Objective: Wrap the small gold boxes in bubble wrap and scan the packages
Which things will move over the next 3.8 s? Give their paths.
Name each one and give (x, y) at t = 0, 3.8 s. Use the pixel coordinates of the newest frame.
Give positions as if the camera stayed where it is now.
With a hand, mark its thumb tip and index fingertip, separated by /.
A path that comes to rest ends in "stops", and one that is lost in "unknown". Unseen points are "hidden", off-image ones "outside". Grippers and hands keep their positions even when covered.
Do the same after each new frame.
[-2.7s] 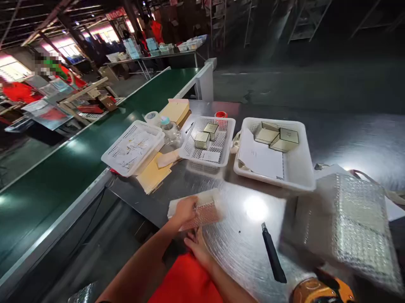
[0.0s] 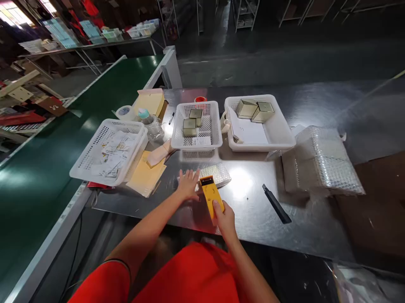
bubble-wrapped package: (208, 178) (207, 190)
left hand: (196, 194)/(195, 168) (212, 199)/(211, 178)

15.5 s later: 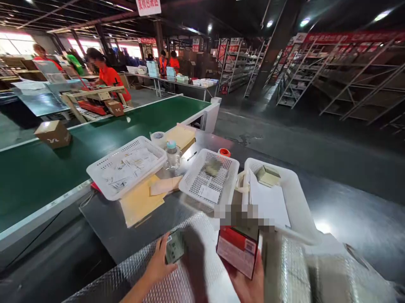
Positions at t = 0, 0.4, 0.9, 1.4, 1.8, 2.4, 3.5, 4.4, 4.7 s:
long bubble wrap sheet: (161, 271) (161, 271) (161, 271) outside outside outside outside outside outside
gold box with red label: (238, 244) (210, 278) (190, 292) (185, 272) (183, 271) (186, 269) (186, 272) stops
left hand: (172, 265)/(167, 233) (188, 271)/(201, 262) outside/(194, 267) outside/(157, 269) outside/(158, 268) outside/(160, 267) (159, 299)/(164, 254) (169, 250)/(171, 232) (170, 249)/(171, 232)
right hand: (252, 246)/(239, 240) (227, 290)/(219, 273) outside/(191, 266) (176, 275)/(190, 245) (170, 266)/(189, 242) (169, 254)/(185, 238) (171, 254)/(182, 239) (175, 275)/(192, 252) (175, 277)/(191, 252)

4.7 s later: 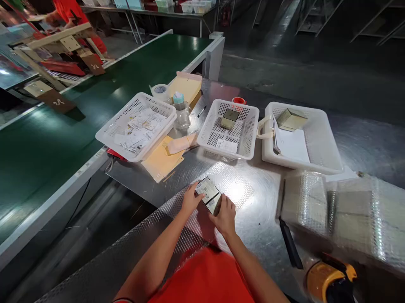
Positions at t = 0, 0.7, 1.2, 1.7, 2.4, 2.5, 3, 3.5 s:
long bubble wrap sheet: (144, 240) (141, 249) (139, 250) (145, 241) (147, 247) (144, 249) (141, 252) (141, 255)
left hand: (203, 194)/(200, 182) (188, 224)/(189, 203) (191, 220)/(190, 200) (199, 206)/(200, 194) (207, 211)/(210, 203) (204, 209)/(209, 201) (206, 201)/(203, 209) unknown
right hand: (212, 211)/(222, 194) (206, 200)/(217, 188) (205, 200)/(216, 189) (224, 190)/(230, 183) (223, 199)/(218, 201) (214, 209)/(206, 206) (210, 217)/(202, 206) (212, 192)/(212, 190)

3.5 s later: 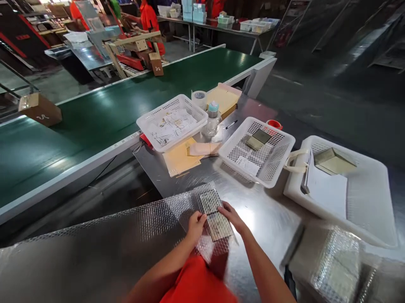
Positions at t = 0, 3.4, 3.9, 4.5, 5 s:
long bubble wrap sheet: (139, 234) (149, 244) (147, 251) (131, 260) (120, 260)
small gold box: hidden hidden (246, 204) (231, 209) (217, 211)
gold box with red label: (219, 226) (260, 228) (258, 228) (241, 235) (223, 240)
right hand: (219, 206)/(219, 204) (256, 216)/(259, 211) (255, 221)/(259, 211) (231, 229)/(237, 219) (219, 231)/(222, 221)

